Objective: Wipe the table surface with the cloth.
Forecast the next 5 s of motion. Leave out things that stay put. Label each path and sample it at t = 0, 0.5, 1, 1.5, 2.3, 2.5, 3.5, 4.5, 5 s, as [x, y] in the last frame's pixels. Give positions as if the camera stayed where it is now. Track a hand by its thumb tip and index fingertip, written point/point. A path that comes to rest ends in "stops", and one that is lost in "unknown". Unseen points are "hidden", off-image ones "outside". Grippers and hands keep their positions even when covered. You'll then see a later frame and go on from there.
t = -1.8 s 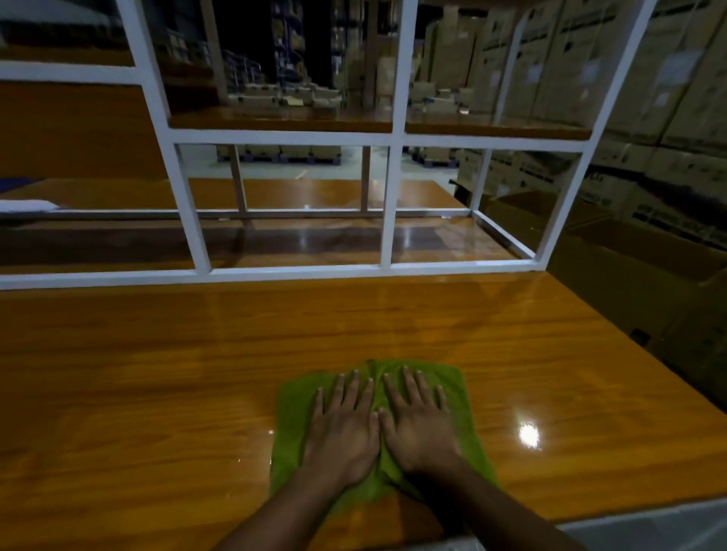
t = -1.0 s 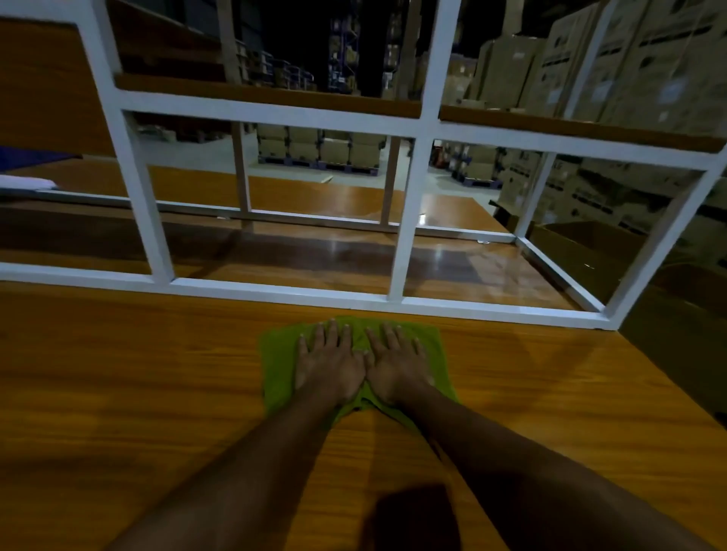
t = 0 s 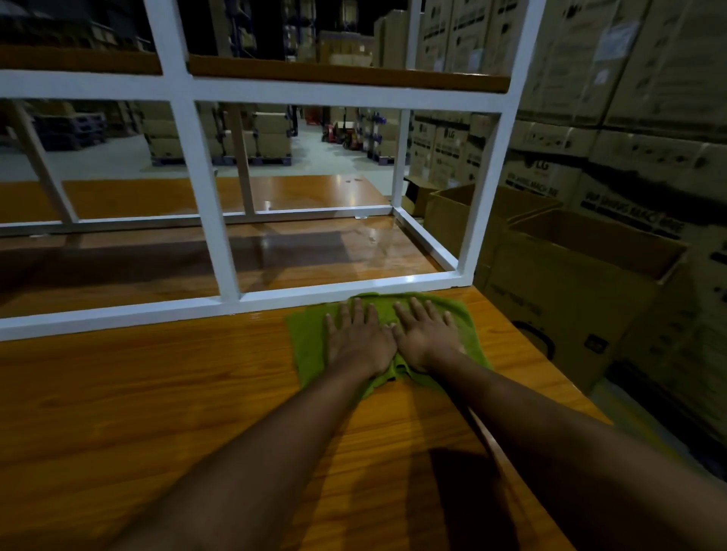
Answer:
green cloth: [389, 341] [356, 382] [197, 466] outside outside outside [364, 344] [432, 393] [270, 464]
left hand: [390, 321]/[369, 300] [351, 360]/[340, 330] [184, 441]/[183, 393] outside/[99, 525] outside/[289, 498] [337, 514]/[318, 441] [368, 324]/[344, 302] [435, 370]/[415, 335] [264, 440]/[258, 388]
right hand: [392, 321]/[398, 300] [356, 356]/[374, 327] [197, 433]/[232, 383] outside/[174, 504] outside/[341, 502] [336, 545]/[366, 441] [373, 325]/[374, 303] [436, 370]/[448, 339] [272, 436]/[301, 388]

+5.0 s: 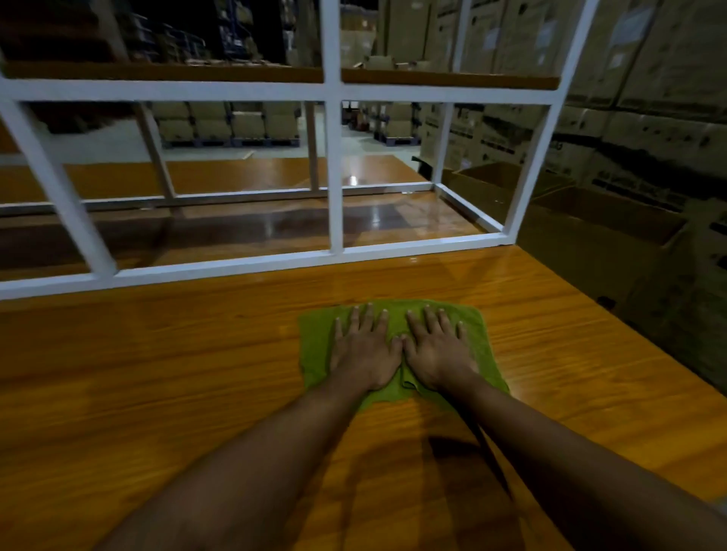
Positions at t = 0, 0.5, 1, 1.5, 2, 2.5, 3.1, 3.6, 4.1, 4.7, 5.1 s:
green cloth: [400, 352] [270, 414] [142, 532] outside [370, 536] [238, 531] outside [143, 511] [169, 405] [184, 341] [197, 317]
left hand: [401, 333]/[384, 306] [267, 393]/[253, 356] [137, 503]/[124, 443] outside/[153, 503] [375, 519]/[348, 449] [232, 508]/[220, 442] outside/[92, 520] [139, 485]/[137, 427] [165, 384]/[164, 350] [181, 323]/[177, 301] [193, 299]/[182, 283]
right hand: [402, 333]/[411, 308] [271, 393]/[287, 354] [140, 502]/[173, 435] outside/[202, 497] [376, 515]/[384, 443] [233, 506]/[265, 435] outside/[151, 510] [137, 490]/[166, 425] [165, 386]/[185, 350] [182, 326]/[197, 302] [199, 300]/[210, 282]

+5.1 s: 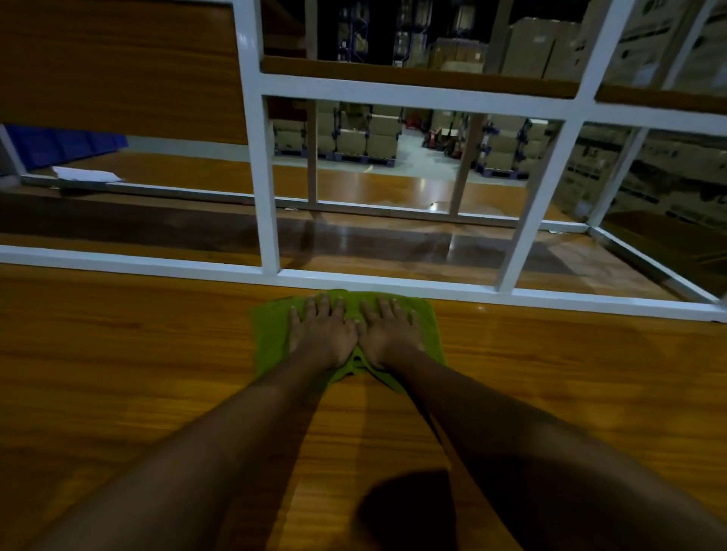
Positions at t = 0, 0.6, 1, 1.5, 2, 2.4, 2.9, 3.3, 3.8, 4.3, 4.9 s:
green cloth: [350, 335] [427, 338] [493, 345] [507, 373] [459, 467] outside outside outside [507, 483] [514, 376] [573, 400]
left hand: [353, 316]/[339, 294] [434, 319]/[412, 297] [503, 328]/[478, 304] [516, 355]/[491, 327] [469, 447]/[442, 392] outside/[407, 486] outside outside/[502, 514] [525, 452]/[488, 400] [529, 353]/[498, 324] [589, 386]/[554, 350]
right hand: [358, 318]/[365, 298] [437, 320]/[441, 301] [503, 329]/[506, 309] [516, 357]/[521, 332] [468, 447]/[482, 401] outside/[461, 499] outside outside/[545, 517] [517, 448]/[513, 402] [526, 355]/[519, 330] [587, 381]/[584, 353]

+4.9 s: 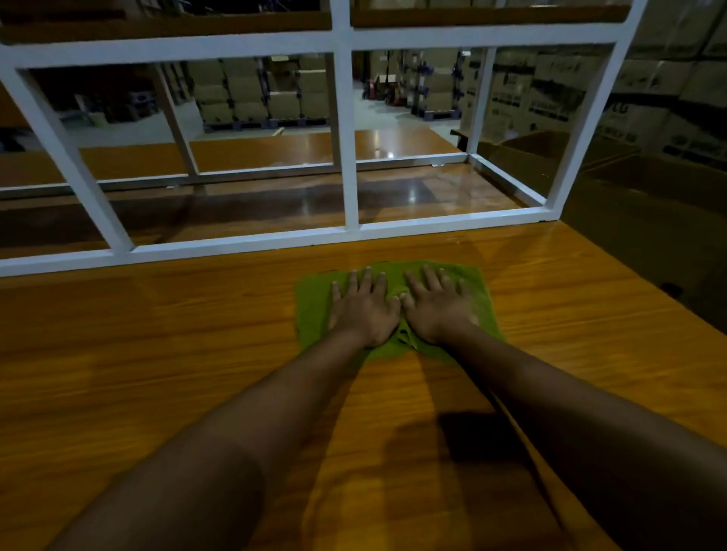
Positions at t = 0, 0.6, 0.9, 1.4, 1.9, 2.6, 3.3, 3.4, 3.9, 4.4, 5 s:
green cloth: [396, 310] [363, 440] [253, 519] outside outside outside [107, 316] [107, 315] [80, 309] [24, 340] outside
left hand: [399, 294]/[382, 271] [358, 422]/[347, 370] [240, 496]/[246, 425] outside outside outside/[8, 349] [99, 298]/[110, 275] [97, 296]/[110, 275] [74, 295]/[81, 272] [11, 324]/[25, 297] outside
right hand: [403, 291]/[410, 269] [367, 415]/[388, 368] [250, 487]/[287, 420] outside/[38, 499] outside outside/[28, 353] [100, 299]/[134, 275] [102, 294]/[136, 271] [70, 297]/[103, 274] [13, 327]/[53, 298] outside

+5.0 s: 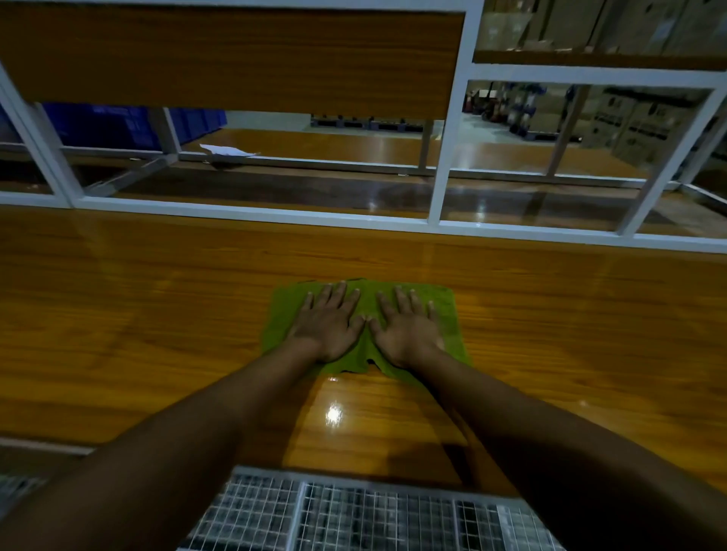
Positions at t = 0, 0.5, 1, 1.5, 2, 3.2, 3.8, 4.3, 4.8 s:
green cloth: [365, 327] [362, 402] [435, 414] [460, 327] [451, 274] [350, 320] [365, 415] [458, 434] [509, 385]
left hand: [364, 313]/[357, 286] [367, 381]/[354, 340] [445, 383]/[429, 341] [468, 309]/[456, 284] [456, 257]/[447, 242] [350, 304]/[343, 279] [370, 384]/[358, 344] [469, 408]/[451, 360] [514, 361]/[500, 324]
right hand: [370, 315]/[382, 289] [370, 383]/[378, 344] [457, 398]/[442, 353] [467, 312]/[469, 288] [456, 260]/[468, 247] [353, 305]/[364, 279] [373, 390]/[377, 350] [481, 422]/[465, 367] [530, 368]/[513, 330]

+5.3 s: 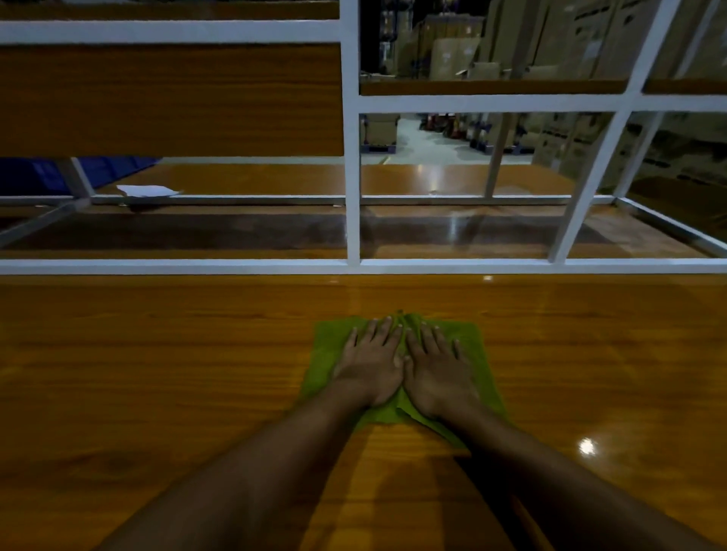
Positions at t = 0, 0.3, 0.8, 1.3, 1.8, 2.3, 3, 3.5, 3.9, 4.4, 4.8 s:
green cloth: [401, 370] [368, 338] [327, 318] [208, 319] [141, 326] [226, 316] [233, 310] [131, 312] [58, 329] [103, 337] [205, 327]
left hand: [404, 349]/[399, 320] [368, 321]/[366, 298] [323, 302]/[324, 283] [202, 304]/[208, 285] [140, 308]/[144, 289] [226, 300]/[227, 281] [229, 293]/[239, 274] [128, 297]/[138, 278] [53, 313]/[66, 291] [100, 321]/[110, 297] [203, 310]/[209, 290]
right hand: [402, 352]/[409, 324] [368, 324]/[377, 300] [325, 304]/[336, 287] [202, 306]/[221, 287] [140, 311]/[156, 292] [229, 302]/[243, 284] [232, 296]/[251, 277] [127, 298]/[152, 280] [52, 315]/[80, 294] [102, 323]/[125, 300] [208, 314]/[228, 294]

